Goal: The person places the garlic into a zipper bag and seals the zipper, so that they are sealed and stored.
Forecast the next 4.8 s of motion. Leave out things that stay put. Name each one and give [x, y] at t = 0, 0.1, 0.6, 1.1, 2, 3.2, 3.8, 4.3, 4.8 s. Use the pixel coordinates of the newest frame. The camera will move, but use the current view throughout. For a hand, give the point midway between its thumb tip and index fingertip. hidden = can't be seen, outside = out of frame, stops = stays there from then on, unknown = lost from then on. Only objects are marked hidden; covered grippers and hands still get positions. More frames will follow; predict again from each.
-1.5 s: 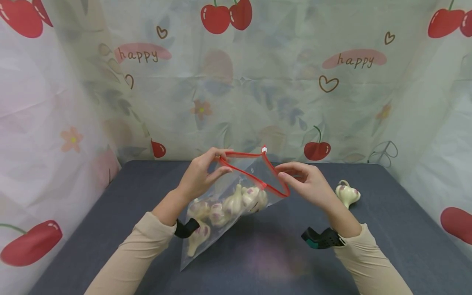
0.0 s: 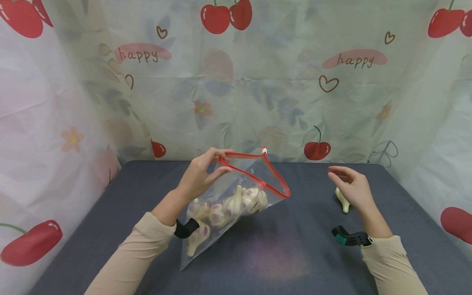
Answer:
white garlic bulb: [344, 196] [344, 196] [344, 196] [344, 196] [345, 194] [343, 191] [339, 185] [335, 182] [330, 177]
right hand: [326, 169] [329, 170] [346, 172] [349, 180] [345, 185] [343, 182] [339, 176] [334, 172] [328, 169]

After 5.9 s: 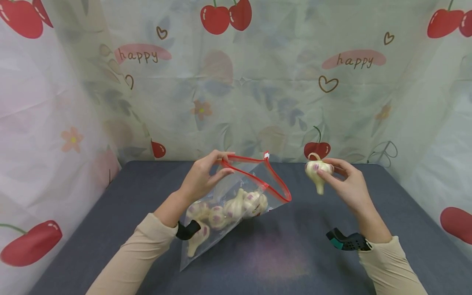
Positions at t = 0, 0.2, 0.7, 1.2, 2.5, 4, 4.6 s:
white garlic bulb: [319, 172] [315, 172] [309, 172] [301, 172] [274, 178] [224, 215] [220, 223]
right hand: [317, 164] [315, 164] [308, 164] [302, 166] [275, 174] [254, 181] [270, 175]

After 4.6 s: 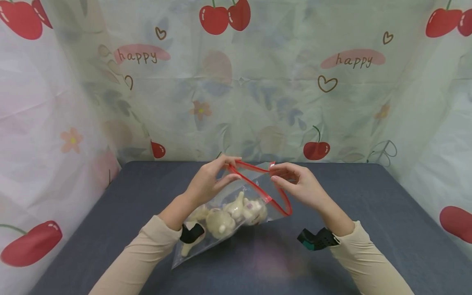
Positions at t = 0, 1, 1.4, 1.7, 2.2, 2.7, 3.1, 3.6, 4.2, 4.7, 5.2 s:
clear zipper bag with red seal: [231, 210] [240, 216] [241, 214] [241, 217] [241, 217] [240, 217] [240, 214] [238, 208] [233, 205] stops
white garlic bulb: [220, 223] [230, 237] [249, 229] [261, 224] [264, 234] [261, 234] [257, 230] [250, 221] [240, 220] stops
left hand: [238, 174] [266, 197] [288, 233] [298, 258] [294, 269] [286, 263] [273, 259] [252, 256] [232, 254] [233, 255] [247, 225]
right hand: [269, 175] [278, 179] [282, 180] [283, 181] [285, 184] [287, 189] [290, 190] [292, 193] [292, 201] [292, 201] [293, 195]

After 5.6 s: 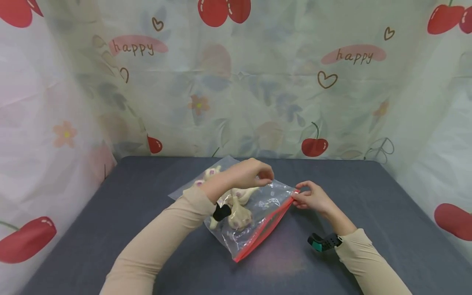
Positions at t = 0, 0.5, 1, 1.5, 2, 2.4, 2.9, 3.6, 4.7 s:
left hand: [270, 182] [283, 177] [291, 184] [291, 184] [291, 184] [293, 186] [294, 185] [293, 181] [292, 178]
right hand: [291, 189] [291, 189] [291, 188] [290, 190] [289, 191] [290, 191] [288, 195] [282, 200] [275, 206]

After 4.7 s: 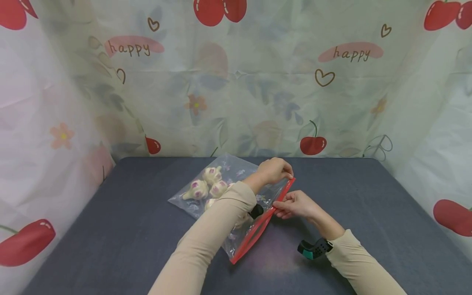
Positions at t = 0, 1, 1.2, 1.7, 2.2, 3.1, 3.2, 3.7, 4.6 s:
left hand: [291, 177] [290, 175] [290, 174] [289, 174] [287, 172] [284, 168] stops
right hand: [274, 205] [267, 215] [263, 219] [260, 224] [256, 229] [253, 235] [253, 236] [251, 241] [246, 251]

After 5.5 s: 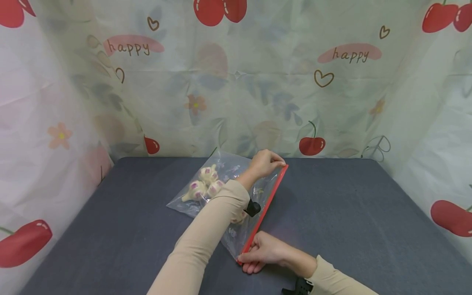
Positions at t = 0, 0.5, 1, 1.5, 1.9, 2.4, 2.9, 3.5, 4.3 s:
clear zipper bag with red seal: [229, 200] [230, 200] [232, 202] [233, 201] [233, 201] [234, 198] [236, 198] [238, 199] hidden
white garlic bulb: hidden hidden [239, 215] [239, 211] [241, 209] [249, 205] [255, 204] [258, 206] hidden
left hand: [284, 165] [288, 169] [276, 163] [218, 158] [201, 172] [198, 185] [196, 191] [196, 193] unknown
right hand: [239, 259] [239, 256] [245, 250] [261, 226] [266, 215] [275, 201] [280, 196] [283, 197] unknown

